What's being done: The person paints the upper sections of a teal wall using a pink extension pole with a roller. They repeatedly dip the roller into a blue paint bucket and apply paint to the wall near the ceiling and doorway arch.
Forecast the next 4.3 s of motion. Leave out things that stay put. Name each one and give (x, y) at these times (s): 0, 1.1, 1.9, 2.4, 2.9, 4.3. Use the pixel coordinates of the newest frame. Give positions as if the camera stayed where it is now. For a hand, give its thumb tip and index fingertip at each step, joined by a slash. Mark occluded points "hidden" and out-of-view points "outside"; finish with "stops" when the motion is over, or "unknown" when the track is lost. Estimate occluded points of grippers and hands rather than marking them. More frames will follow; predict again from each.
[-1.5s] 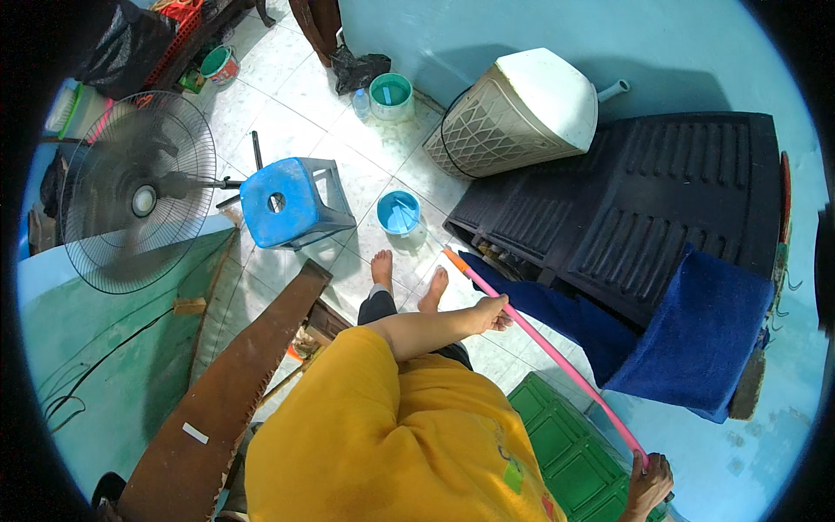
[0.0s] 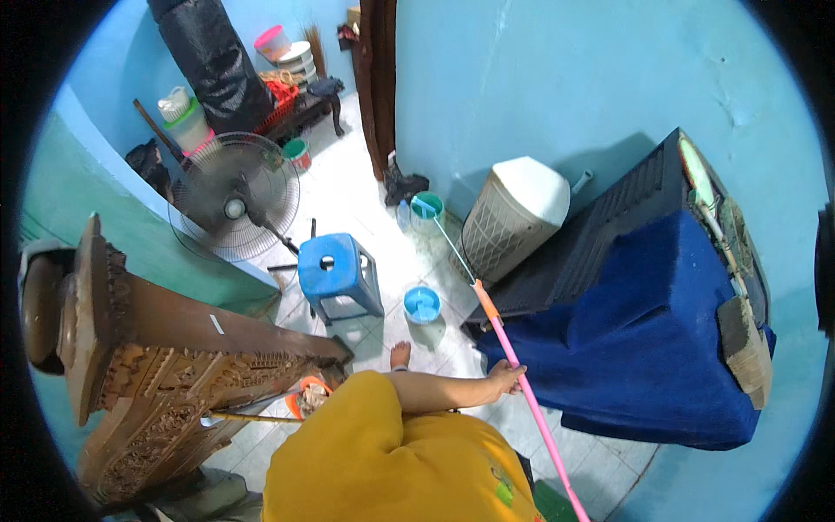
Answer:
pink extension pole with paint roller: (506, 347) outside outside outside outside outside
left hand: (526, 366)/(517, 369) outside outside outside outside outside
right hand: outside (561, 336)/(538, 335) (494, 136)/(505, 118) (501, 126)/(518, 107) (508, 128)/(528, 110) (544, 119)/(567, 101)

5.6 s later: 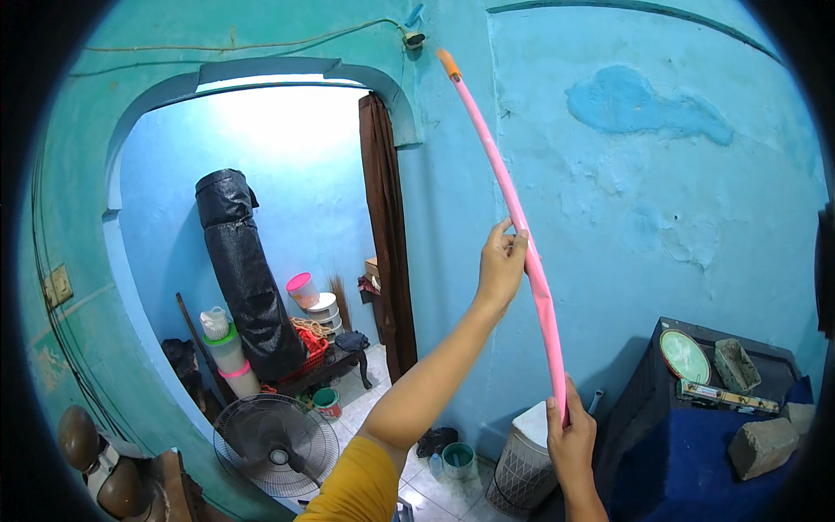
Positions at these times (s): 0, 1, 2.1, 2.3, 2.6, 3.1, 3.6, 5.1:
pink extension pole with paint roller: (509, 193) (491, 166) (474, 122) (476, 122) (470, 145) (463, 114) (480, 94) (499, 173)
left hand: (526, 232)/(516, 221) (504, 203)/(495, 193) (444, 324)/(447, 315) (434, 354)/(440, 348) (440, 407)/(448, 405) (430, 450)/(438, 448) (436, 459)/(445, 457) (446, 478)/(454, 475)
right hand: (552, 402)/(569, 376) (529, 355)/(543, 331) (510, 282)/(523, 263) (507, 278)/(519, 259) (503, 313)/(515, 294) (496, 259)/(508, 244) (514, 232)/(525, 215) (527, 359)/(541, 340)

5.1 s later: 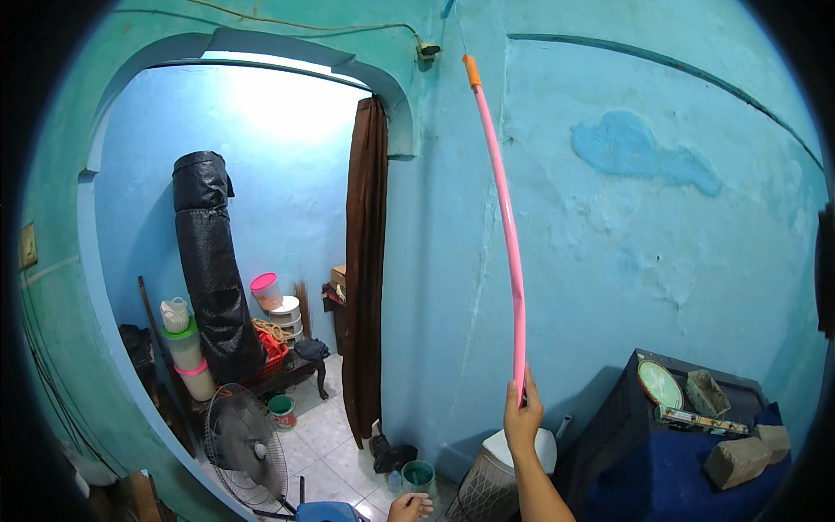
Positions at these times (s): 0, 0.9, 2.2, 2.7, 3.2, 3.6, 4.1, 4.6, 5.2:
pink extension pole with paint roller: (504, 198) (510, 223) (522, 232) (506, 229) (487, 250) (484, 257) (496, 257) (471, 254) (465, 252)
left hand: (419, 498)/(426, 495) (434, 505)/(442, 502) (440, 503)/(449, 502) (434, 505)/(442, 504) (431, 505)/(440, 504) (437, 505)/(445, 506) (432, 509)/(439, 510) stops
right hand: (515, 383)/(528, 365) (535, 410)/(547, 391) (555, 440)/(561, 421) (543, 441)/(550, 419) (537, 488)/(543, 466) (539, 494)/(544, 472) (533, 486)/(541, 462) (492, 461)/(501, 441) (482, 461)/(490, 441)

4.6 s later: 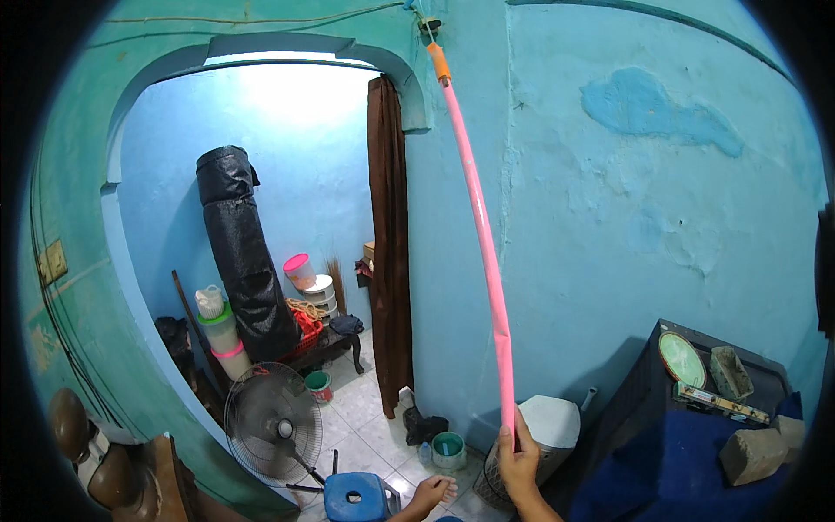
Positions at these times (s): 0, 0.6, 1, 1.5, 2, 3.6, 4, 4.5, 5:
pink extension pole with paint roller: (481, 219) (476, 218) (472, 224) (487, 229) (480, 227) (493, 228) (486, 234) (487, 245) (479, 239)
right hand: (503, 431)/(514, 411) (494, 430)/(504, 410) (495, 441)/(506, 419) (506, 430)/(521, 410) (499, 437)/(514, 415) (509, 428)/(523, 408) (508, 442)/(520, 423) (512, 467)/(524, 448) (507, 457)/(518, 436)

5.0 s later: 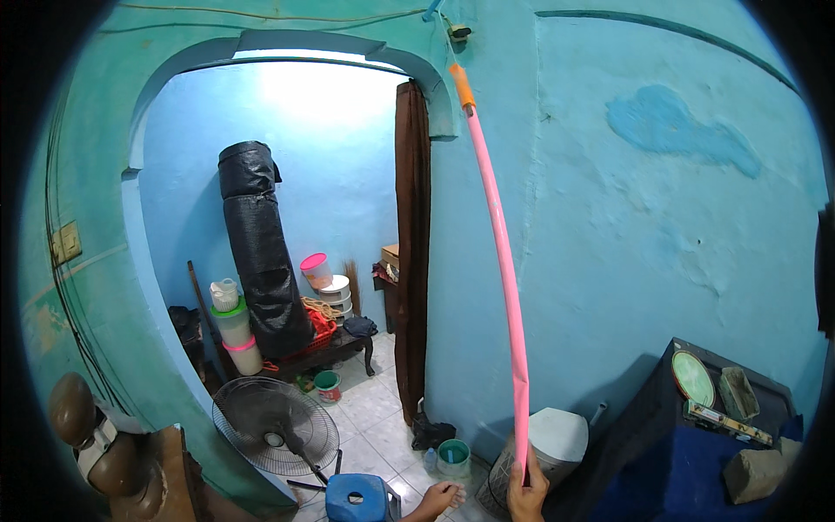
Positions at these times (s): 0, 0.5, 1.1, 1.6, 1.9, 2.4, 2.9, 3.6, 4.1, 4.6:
pink extension pole with paint roller: (505, 251) (517, 244) (475, 241) (522, 245) (539, 263) (527, 283) (512, 374) (512, 425) (511, 418) (491, 423)
left hand: (456, 486)/(463, 486) (460, 470)/(466, 470) (493, 425)/(504, 411) (518, 416)/(533, 408) (529, 419)/(542, 415) (515, 402)/(521, 407) (497, 448)/(489, 454) (496, 465)/(493, 459) (482, 465)/(481, 459) (454, 465)/(451, 462)
right hand: (519, 466)/(531, 446) (511, 486)/(518, 473) (497, 503)/(493, 498) (507, 502)/(504, 500) (511, 505)/(509, 507) (479, 510)/(478, 511) (534, 440)/(544, 423) (525, 373)/(539, 369) (514, 381)/(529, 384) (510, 398)/(521, 399)

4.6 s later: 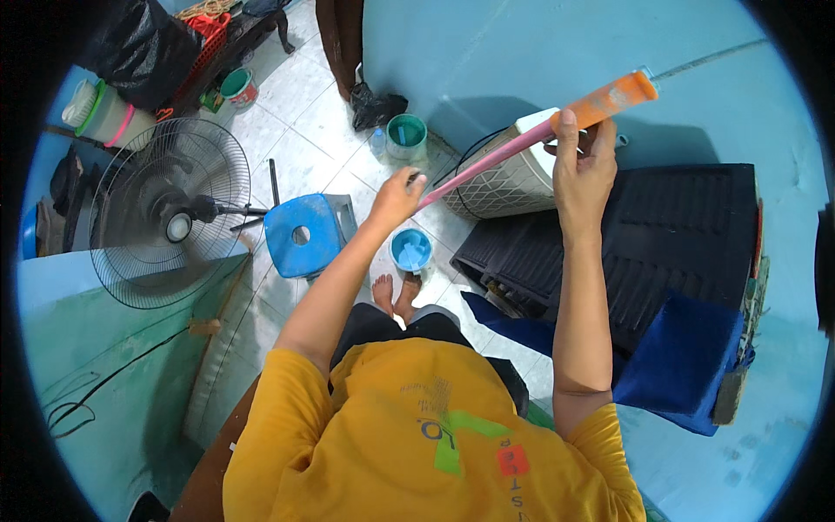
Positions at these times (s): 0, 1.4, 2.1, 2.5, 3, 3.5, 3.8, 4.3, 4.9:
pink extension pole with paint roller: (515, 146) (578, 213) (552, 237) (525, 250) (503, 272) (486, 281) (489, 283) (503, 257) (524, 198)
left hand: (423, 180)/(417, 173) (407, 234)/(400, 236) (412, 225)/(404, 227) (442, 225)/(440, 230) (476, 238)/(485, 244) (473, 246)/(475, 259) (468, 237)/(470, 250) (453, 208)/(457, 217) (384, 213)/(390, 220)
right hand: (567, 114)/(575, 117) (604, 194)/(609, 182) (564, 211)/(574, 194) (523, 235)/(530, 214) (505, 277)/(508, 266) (484, 283)/(496, 268) (488, 287)/(500, 270) (487, 237)/(491, 227) (480, 177)/(481, 175)

